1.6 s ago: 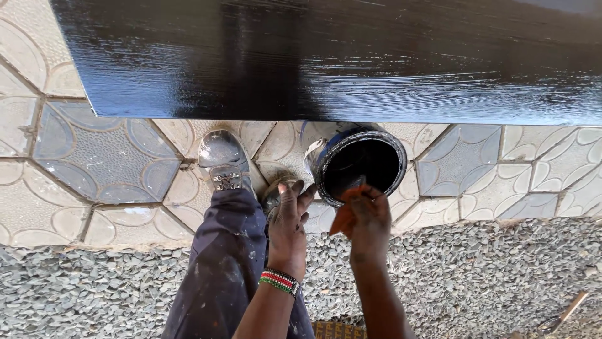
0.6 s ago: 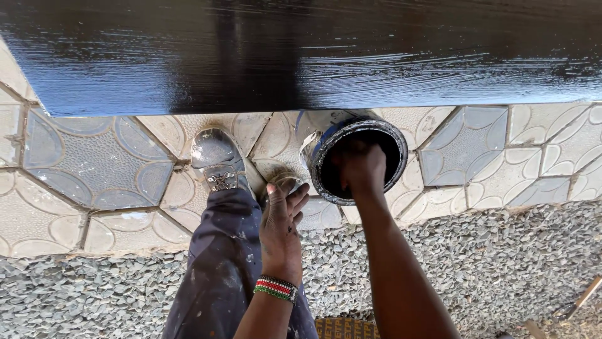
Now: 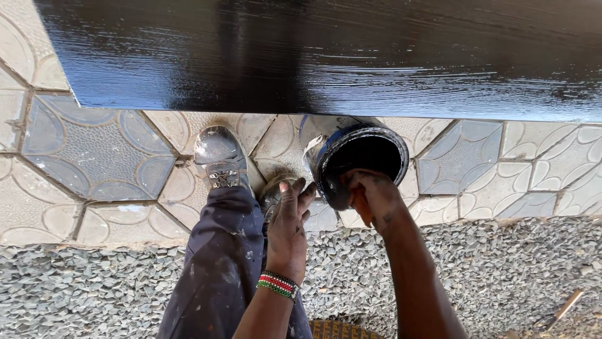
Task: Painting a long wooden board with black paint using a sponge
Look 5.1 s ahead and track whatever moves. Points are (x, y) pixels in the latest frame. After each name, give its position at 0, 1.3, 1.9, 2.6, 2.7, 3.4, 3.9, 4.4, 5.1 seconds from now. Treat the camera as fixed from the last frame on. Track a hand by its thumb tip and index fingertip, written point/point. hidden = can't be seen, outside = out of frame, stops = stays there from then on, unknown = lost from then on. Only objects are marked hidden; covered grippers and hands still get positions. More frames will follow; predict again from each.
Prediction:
orange sponge pad soaked in black paint: (344, 195) (334, 202) (346, 164) (350, 180) (346, 188) (348, 183) (339, 200) (464, 205) outside
left hand: (282, 189)/(305, 179) (279, 188)/(301, 182) (280, 188)/(298, 184) (284, 191)/(305, 183) (285, 189)/(306, 183) (285, 190)/(306, 181) (274, 192)/(295, 184) (270, 210)/(284, 238) unknown
right hand: (353, 186)/(347, 177) (335, 204)/(325, 211) (356, 161)/(353, 162) (358, 177)/(355, 163) (350, 182)/(351, 165) (356, 161)/(352, 176) (347, 197)/(345, 189) (493, 206)/(468, 196) outside

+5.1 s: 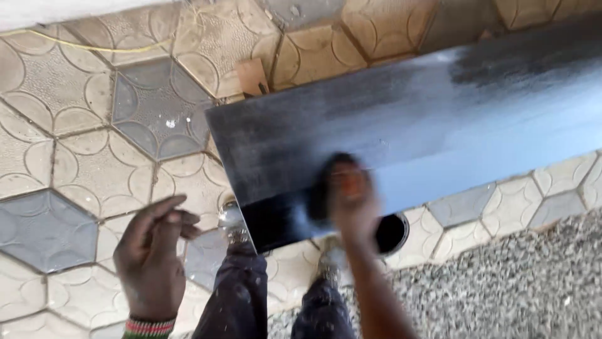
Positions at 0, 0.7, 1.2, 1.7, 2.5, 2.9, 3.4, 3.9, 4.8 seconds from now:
orange sponge pad soaked in black paint: (346, 177) (390, 172) (426, 167) (359, 174) (218, 190) (483, 118) (317, 156) (212, 177) (369, 232)
left hand: (181, 222)/(187, 202) (206, 181)/(215, 176) (224, 175)/(237, 174) (214, 156)/(230, 156) (212, 145)/(233, 145) (200, 154)/(220, 158) (215, 163)/(238, 167) (138, 171)/(167, 175) (342, 274)/(339, 261)
right hand: (339, 183)/(343, 176) (384, 172)/(395, 165) (420, 173)/(417, 181) (216, 221)/(218, 225) (217, 199)/(221, 201) (481, 125)/(471, 118) (320, 173)/(314, 167) (222, 180)/(217, 174) (370, 228)/(365, 239)

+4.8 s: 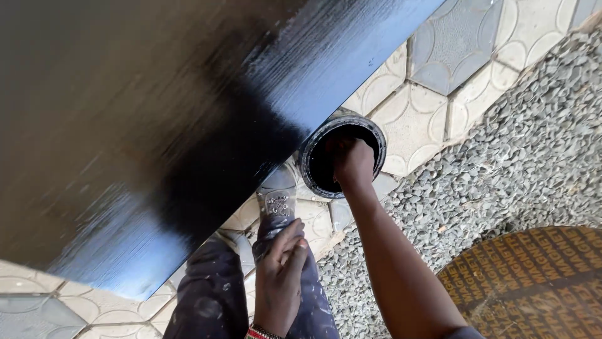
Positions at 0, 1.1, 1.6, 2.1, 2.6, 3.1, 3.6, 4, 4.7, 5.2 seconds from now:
orange sponge pad soaked in black paint: (339, 151) (334, 172) (312, 106) outside outside (14, 164) outside outside outside outside
left hand: (301, 241)/(301, 218) (303, 217)/(308, 203) (56, 223)/(103, 215) outside outside unknown
right hand: (338, 144)/(337, 163) (346, 161)/(342, 162) (335, 81)/(304, 80) outside outside (15, 176)/(22, 173) outside outside outside outside

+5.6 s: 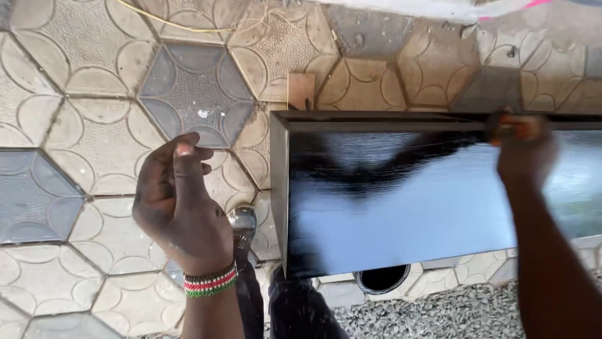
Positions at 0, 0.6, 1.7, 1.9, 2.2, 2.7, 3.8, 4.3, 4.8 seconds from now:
orange sponge pad soaked in black paint: (504, 129) (278, 103) (311, 301) (315, 324) (381, 289) (380, 298) (203, 245) (208, 197) (209, 219)
open paint can with blue bands: (383, 278) (383, 278) (383, 278) (383, 278) (383, 278) (368, 267) (193, 233) (160, 227) (152, 232)
left hand: (179, 150)/(196, 141) (193, 234)/(207, 230) outside outside/(253, 332) (335, 285)/(328, 256) (346, 287)/(343, 276) (201, 264)/(204, 251) (175, 261)/(183, 242) (172, 263)/(178, 244)
right hand: (504, 116)/(508, 120) (276, 107)/(278, 98) (288, 285)/(292, 281) (316, 329)/(312, 316) (382, 291)/(379, 280) (382, 300)/(379, 289) (200, 253)/(206, 233) (203, 199)/(214, 191) (201, 211)/(205, 206)

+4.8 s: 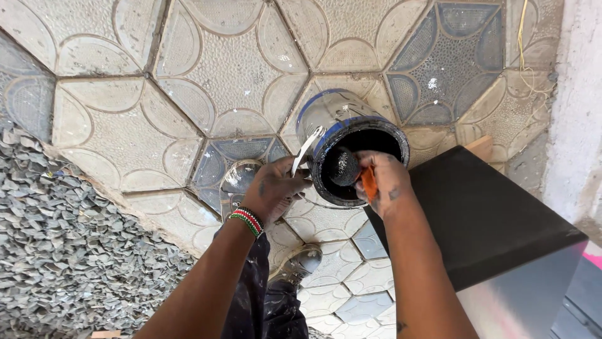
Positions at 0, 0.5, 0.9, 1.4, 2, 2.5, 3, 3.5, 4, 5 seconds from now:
orange sponge pad soaked in black paint: (350, 171) (362, 179) (359, 173) (451, 188) (419, 169) hidden hidden hidden (474, 150) hidden
open paint can with blue bands: (353, 150) (343, 153) (341, 162) (350, 152) (343, 108) (350, 102) stops
left hand: (306, 182)/(309, 164) (311, 191)/(310, 166) (312, 196)/(307, 167) (338, 204)/(327, 184) (335, 177)/(325, 144) (332, 185)/(325, 167) (315, 187)/(316, 178) (327, 190)/(333, 183) (321, 189)/(330, 185) (319, 193)/(330, 190)
right hand: (360, 162)/(355, 157) (360, 164)/(355, 162) (353, 162)/(350, 161) (452, 176)/(446, 168) (413, 177)/(419, 167) (363, 191)/(368, 193) (380, 188)/(384, 192) (462, 147)/(474, 141) (463, 152)/(471, 153) (392, 190)/(396, 187)

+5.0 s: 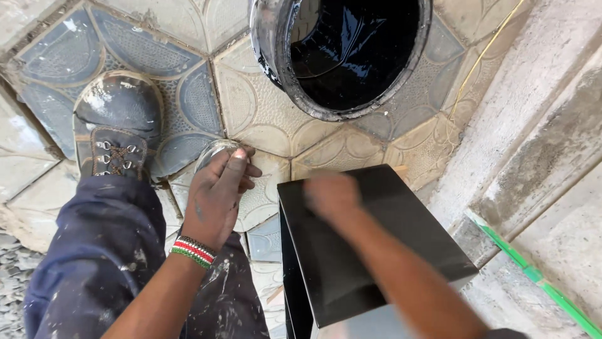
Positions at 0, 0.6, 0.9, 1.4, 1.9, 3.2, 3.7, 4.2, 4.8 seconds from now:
orange sponge pad soaked in black paint: hidden (269, 161) (262, 181) outside (338, 289) (396, 126) (342, 31) (357, 67) (339, 44)
left hand: (246, 153)/(259, 156) (215, 154)/(234, 159) (194, 186)/(217, 186) (197, 214)/(229, 208) (283, 249)/(301, 254) (307, 201)/(312, 179) (281, 177)/(294, 159) (259, 170)/(280, 160) (264, 174)/(286, 164)
right hand: (316, 188)/(319, 186) (266, 176)/(273, 170) (265, 186)/(271, 179) outside (342, 287)/(345, 283) (403, 129)/(407, 110) (346, 42)/(346, 27) (367, 58)/(358, 43) (347, 50)/(349, 27)

